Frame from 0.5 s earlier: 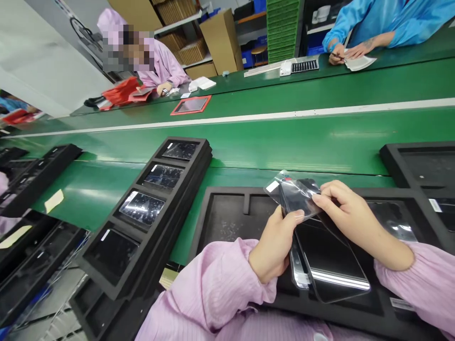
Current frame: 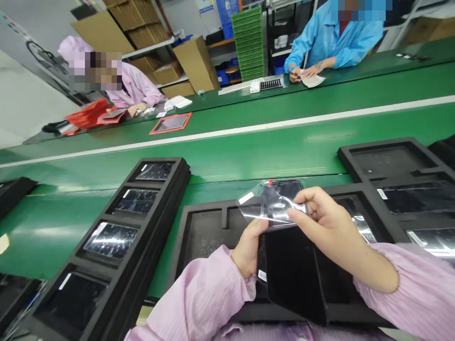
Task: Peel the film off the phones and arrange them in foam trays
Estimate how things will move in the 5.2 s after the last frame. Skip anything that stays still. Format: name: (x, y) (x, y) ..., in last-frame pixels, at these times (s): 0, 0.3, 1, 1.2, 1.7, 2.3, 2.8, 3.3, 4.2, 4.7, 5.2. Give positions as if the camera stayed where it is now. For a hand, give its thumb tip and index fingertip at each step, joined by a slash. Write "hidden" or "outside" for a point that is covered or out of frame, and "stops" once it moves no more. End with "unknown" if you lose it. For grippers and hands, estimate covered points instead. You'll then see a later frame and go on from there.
black smartphone with film: (291, 251) (293, 256) (312, 260) (308, 274) stops
black smartphone with film: hidden hidden (273, 238) (289, 250) (285, 234) (286, 234) (287, 236) (275, 244) (275, 233) (210, 199) (241, 223)
black smartphone with film: hidden hidden hidden hidden hidden hidden hidden hidden hidden (296, 205) (272, 243)
left hand: (274, 217)/(279, 216) (276, 215)/(282, 215) (273, 230)/(270, 214) (298, 255)/(289, 211) (284, 245)/(292, 250) (283, 246)/(276, 255) (263, 239)/(253, 242) (261, 226)/(263, 221) (265, 218)/(261, 197) (194, 193)/(186, 181) (273, 243)/(267, 193)
right hand: (291, 209)/(294, 207) (294, 211)/(300, 221) (305, 212)/(314, 214) (301, 187)/(295, 186) (323, 200)/(322, 207) (307, 189)/(302, 200) (313, 198)/(302, 201) (309, 233)/(287, 238) (280, 200)/(286, 210) (292, 185)/(306, 198) (291, 186)/(287, 191)

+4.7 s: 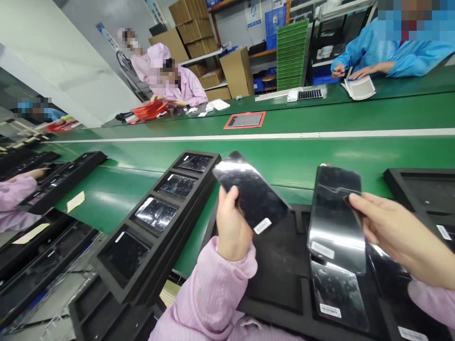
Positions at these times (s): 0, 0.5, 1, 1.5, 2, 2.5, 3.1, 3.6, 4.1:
black smartphone with film: (252, 194) (282, 222) stops
black smartphone with film: (337, 218) (309, 249) (327, 253) (327, 249) (318, 247) (325, 246) (326, 250) (311, 235) (314, 231)
left hand: (240, 187)/(233, 175) (312, 249)/(308, 200) (313, 264)/(300, 214) (305, 260)/(321, 274) (309, 259)/(330, 280) (296, 244)/(284, 242) (297, 243)/(282, 243) (298, 221)/(293, 210) (306, 220)/(300, 200)
right hand: (338, 197)/(348, 213) (336, 197)/(327, 202) (349, 206)/(340, 208) (351, 203)/(337, 210) (336, 205)/(324, 209) (365, 220)/(341, 207) (365, 229)/(346, 216) (345, 246)/(315, 248) (326, 214)/(330, 228)

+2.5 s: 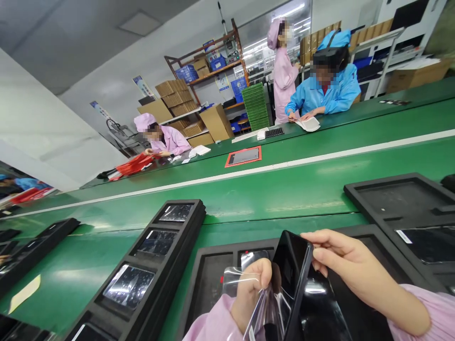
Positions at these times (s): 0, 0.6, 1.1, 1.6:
black smartphone with film: (290, 284) (291, 288) (279, 274) (285, 268)
left hand: (269, 288)/(261, 288) (268, 287)/(259, 290) (267, 261)/(264, 248) (273, 259)/(270, 236)
right hand: (306, 250)/(295, 240) (309, 259)/(297, 248) (306, 279)/(282, 289) (290, 247)/(300, 260)

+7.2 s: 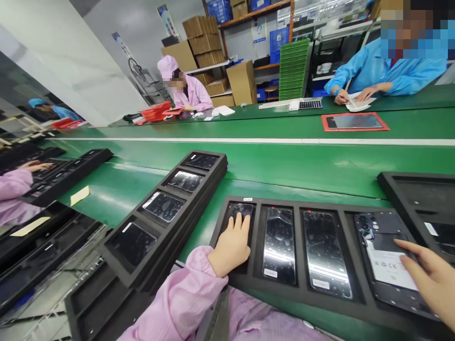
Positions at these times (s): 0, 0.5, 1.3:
left hand: (239, 244)/(247, 216) (243, 234)/(246, 219) (285, 244)/(287, 224)
right hand: (406, 251)/(397, 247) (323, 248)/(332, 236) (337, 245)/(333, 232)

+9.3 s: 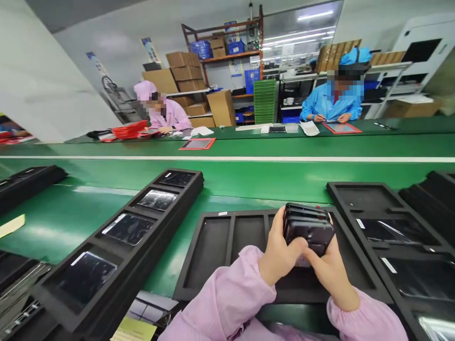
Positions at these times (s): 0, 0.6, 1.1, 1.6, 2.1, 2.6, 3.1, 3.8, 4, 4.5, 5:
stack of four smartphones: (308, 232) (307, 275) (294, 242) (292, 247) (290, 248) (291, 249) (292, 243) (304, 259) (305, 269) (307, 280) (307, 281)
left hand: (306, 242)/(289, 210) (308, 320)/(290, 245) (284, 224)/(290, 225) (285, 206)/(289, 205) (284, 204)/(288, 203) (289, 211)/(293, 212) (290, 212)/(294, 211) (306, 286)/(293, 242) (301, 275)/(294, 255) (301, 283)/(296, 261) (300, 285)/(297, 262)
right hand: (301, 242)/(318, 214) (302, 276)/(301, 255) (294, 266)/(297, 251) (294, 260)/(294, 236) (302, 252)/(296, 231) (303, 252)/(295, 231) (296, 270)/(278, 267) (304, 280)/(302, 242) (309, 286)/(303, 254) (313, 304)/(305, 263) (314, 304)/(306, 263)

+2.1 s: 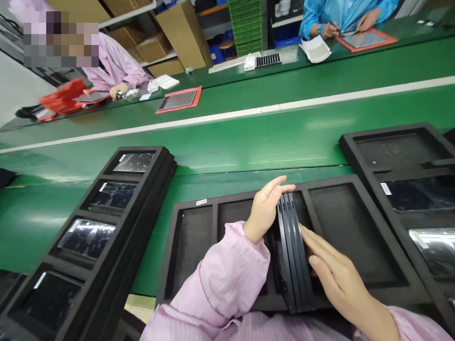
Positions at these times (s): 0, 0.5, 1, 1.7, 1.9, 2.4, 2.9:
stack of four smartphones: (293, 251) (294, 251) (295, 240) (325, 318) (326, 335) outside outside
left hand: (282, 184)/(287, 178) (289, 193)/(296, 194) (292, 194)/(296, 192) outside/(300, 266) (313, 316)/(302, 285) (312, 325)/(305, 297) (312, 331)/(307, 299)
right hand: (310, 255)/(302, 227) (310, 248)/(300, 227) (301, 279)/(276, 274) outside/(322, 297) outside/(328, 335) outside outside

